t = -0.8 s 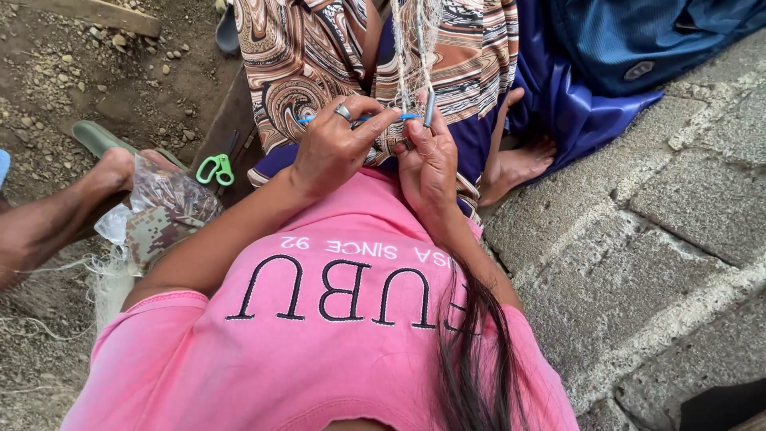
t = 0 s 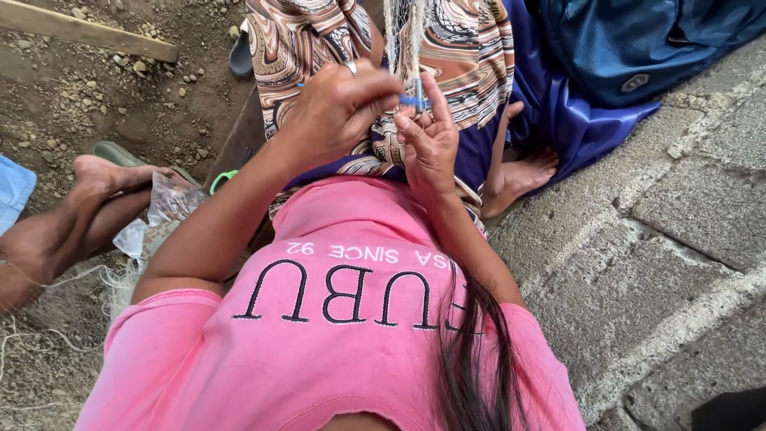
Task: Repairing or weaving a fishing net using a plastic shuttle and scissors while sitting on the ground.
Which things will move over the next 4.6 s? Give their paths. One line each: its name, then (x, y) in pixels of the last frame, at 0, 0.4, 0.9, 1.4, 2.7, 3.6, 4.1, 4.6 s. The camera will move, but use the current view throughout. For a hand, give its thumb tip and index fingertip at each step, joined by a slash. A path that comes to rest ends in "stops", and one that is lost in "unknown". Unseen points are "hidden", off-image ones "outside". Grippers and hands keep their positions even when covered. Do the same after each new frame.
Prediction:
blue plastic netting shuttle: (385, 98) (376, 161) (249, 158) (283, 203) (411, 90) (344, 63) (372, 67) hidden
white fishing net: (405, 46) (393, 51) (344, 46) (335, 45) (409, 30) (409, 43) (409, 44) (408, 38)
small gray mesh gauge stick: (419, 95) (406, 99) (345, 94) (334, 99) (428, 77) (420, 85) (418, 86) (414, 80)
left hand: (400, 98)/(405, 91) (400, 169)/(409, 174) (245, 172)/(256, 158) (301, 203)/(313, 182) (417, 85)/(422, 79) (370, 66)/(376, 78) (354, 55)/(381, 50) unknown
right hand: (399, 118)/(427, 75) (385, 123)/(409, 76) (327, 117)/(344, 69) (317, 122)/(333, 75) (397, 101)/(440, 58) (404, 99)/(414, 60) stops

